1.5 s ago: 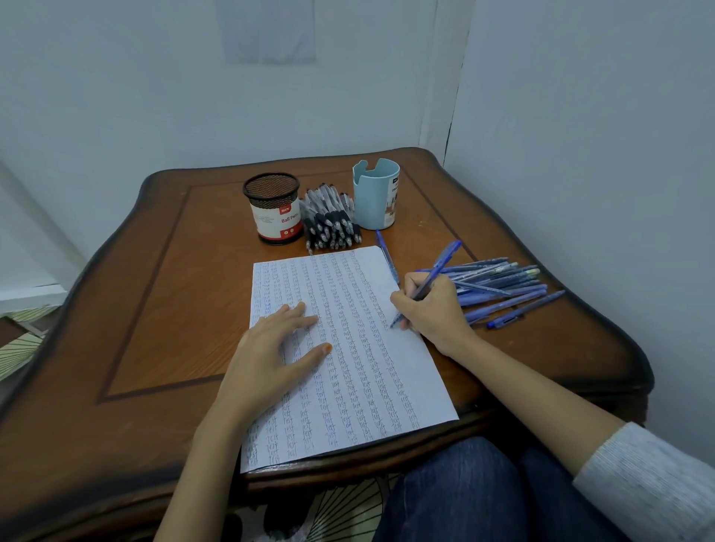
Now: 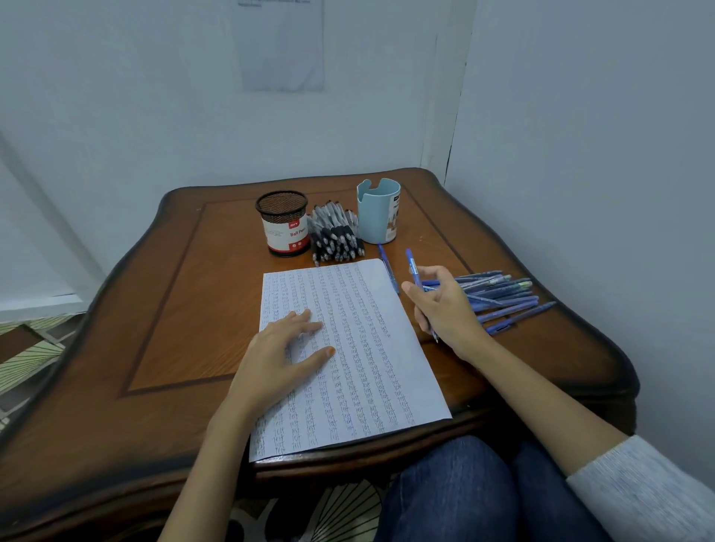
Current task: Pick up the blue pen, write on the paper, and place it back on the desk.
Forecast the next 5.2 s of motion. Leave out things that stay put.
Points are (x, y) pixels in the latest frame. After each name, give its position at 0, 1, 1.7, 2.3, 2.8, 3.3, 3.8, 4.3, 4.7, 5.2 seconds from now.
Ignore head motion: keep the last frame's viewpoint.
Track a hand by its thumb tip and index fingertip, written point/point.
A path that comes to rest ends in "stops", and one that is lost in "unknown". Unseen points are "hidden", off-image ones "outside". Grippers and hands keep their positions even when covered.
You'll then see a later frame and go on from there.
blue ballpoint pen: (421, 293) (396, 258) stops
blue ballpoint pen: (469, 296) (469, 296) (469, 296) (430, 288) (416, 315) (428, 294) (418, 295) (422, 288) (422, 290) (418, 293)
right hand: (404, 280)/(408, 272) (394, 258)/(399, 262) (426, 260)/(427, 263) (407, 259)/(402, 233) (390, 282)/(387, 269) (419, 275)/(406, 292) (408, 278)/(409, 290) (377, 295)/(400, 315) (395, 303)/(411, 316) (394, 309)/(405, 319)

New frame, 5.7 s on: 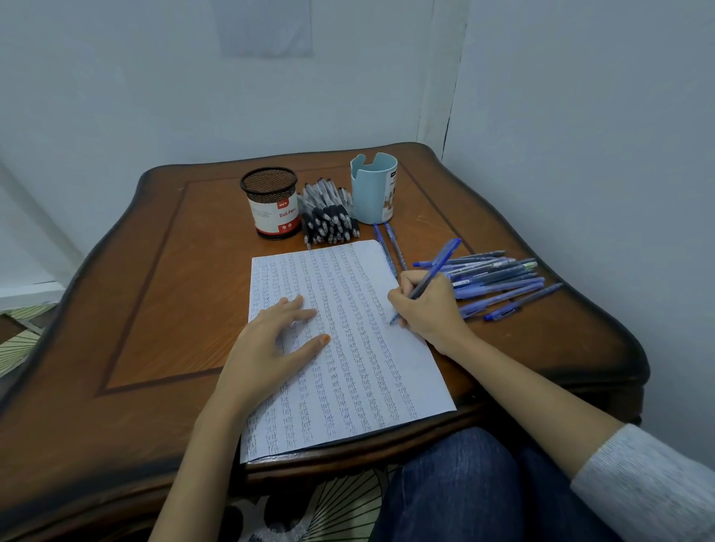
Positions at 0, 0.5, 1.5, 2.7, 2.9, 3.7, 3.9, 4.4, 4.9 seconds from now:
blue ballpoint pen: (427, 279) (427, 279) (439, 260) (403, 239) (399, 242) (403, 248) stops
blue ballpoint pen: (461, 258) (461, 258) (461, 258) (461, 258) (461, 258) (456, 253) (440, 245) (435, 287) (422, 273)
right hand: (396, 293)/(412, 302) (395, 293)/(410, 301) (411, 262)/(421, 249) (403, 247)/(408, 240) (401, 250)/(404, 247) (415, 262)/(411, 255) (398, 243)/(396, 232) (401, 226)/(392, 223) (425, 265)/(391, 274)

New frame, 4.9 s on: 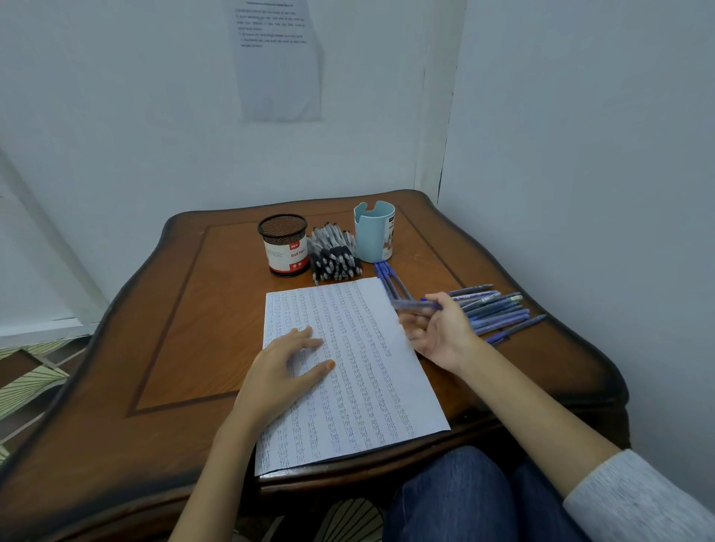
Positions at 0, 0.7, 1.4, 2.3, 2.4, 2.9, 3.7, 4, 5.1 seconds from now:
blue ballpoint pen: (416, 304) (416, 311) (424, 319) (425, 318) (429, 317) (427, 317) (457, 308) (451, 303) (397, 278)
right hand: (420, 299)/(390, 307) (385, 304)/(400, 335) (398, 329)/(415, 340) (401, 328)/(418, 337) (402, 328)/(420, 336) (401, 329)/(419, 336) (450, 283)/(436, 286) (430, 291)/(432, 289) (397, 281)/(400, 279)

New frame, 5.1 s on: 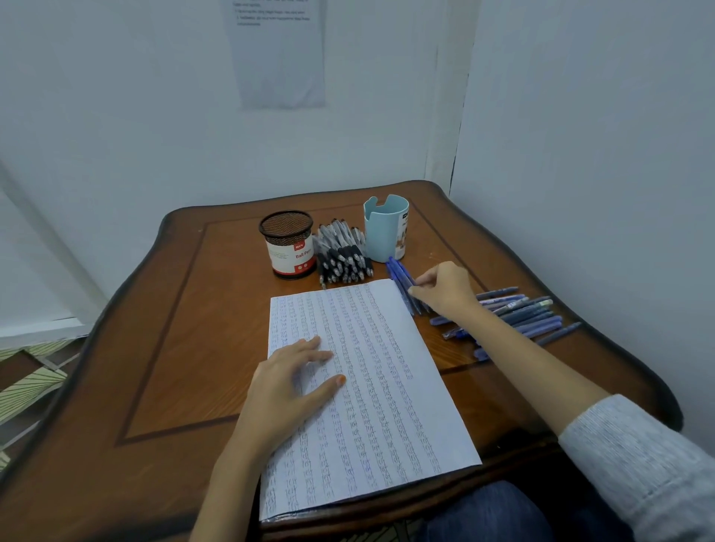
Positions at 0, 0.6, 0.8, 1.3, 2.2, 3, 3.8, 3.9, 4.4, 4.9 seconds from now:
blue ballpoint pen: (487, 294) (477, 299) (476, 290) (453, 308) (460, 330) (450, 335) stops
right hand: (412, 284)/(415, 281) (460, 293)/(455, 293) (449, 281)/(446, 279) (425, 281)/(422, 262) (418, 317)/(412, 342) (427, 339)/(437, 355) (425, 338)/(443, 355) stops

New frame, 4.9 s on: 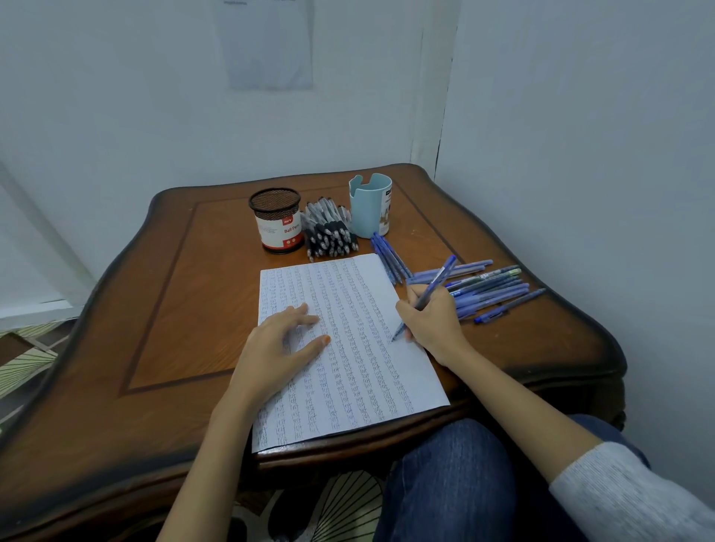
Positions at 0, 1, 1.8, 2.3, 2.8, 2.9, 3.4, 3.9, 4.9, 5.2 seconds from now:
blue ballpoint pen: (426, 296) (423, 296) (415, 284) (420, 250) (408, 252) stops
light blue translucent pen: (452, 272) (452, 272) (452, 272) (452, 272) (452, 272) (452, 272) (452, 272) (446, 280) (407, 276) (413, 313)
translucent blue pen cap: (420, 278) (420, 278) (420, 278) (420, 278) (420, 278) (420, 278) (420, 278) (423, 289) (364, 283) (371, 314)
left hand: (327, 338)/(322, 315) (327, 338)/(322, 317) (327, 336)/(322, 315) (320, 334)/(322, 314) (318, 333)/(320, 313) (318, 333)/(320, 312) (318, 333)/(320, 313) (320, 334)/(323, 321) (356, 289)/(350, 275) (354, 300)/(354, 291)
right hand: (403, 304)/(420, 315) (407, 276)/(407, 273) (411, 266)/(412, 281) (425, 238)/(425, 232) (406, 242)/(408, 238) (403, 245)/(405, 240) (439, 271)/(426, 268) (424, 272)/(416, 274) (379, 283)/(368, 265) (369, 306)/(372, 298)

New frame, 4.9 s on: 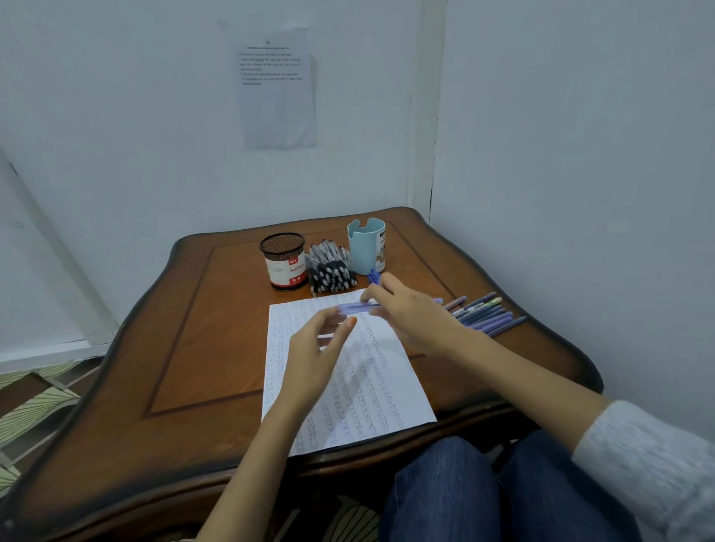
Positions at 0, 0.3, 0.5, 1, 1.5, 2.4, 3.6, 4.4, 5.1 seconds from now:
light blue translucent pen: (389, 304) (393, 333) (398, 342) (420, 344) (423, 301) (410, 322) (413, 323) (422, 314) (399, 326)
translucent blue pen cap: (351, 308) (355, 331) (358, 342) (350, 336) (347, 338) (348, 339) (350, 340) (355, 341) (355, 337)
left hand: (351, 318)/(346, 306) (349, 327)/(349, 320) (355, 338)/(358, 333) (341, 340)/(339, 336) (340, 346)/(346, 336) (347, 351)/(348, 345) (347, 352)/(348, 346) (349, 351)/(354, 344) (343, 350)/(349, 341)
right hand: (372, 313)/(362, 298) (362, 333)/(365, 326) (364, 342)/(375, 334) (400, 329)/(384, 307) (391, 314)/(386, 328) (387, 343)/(402, 350) (390, 343)/(403, 350) (402, 308)/(398, 334) (375, 335)/(377, 338)

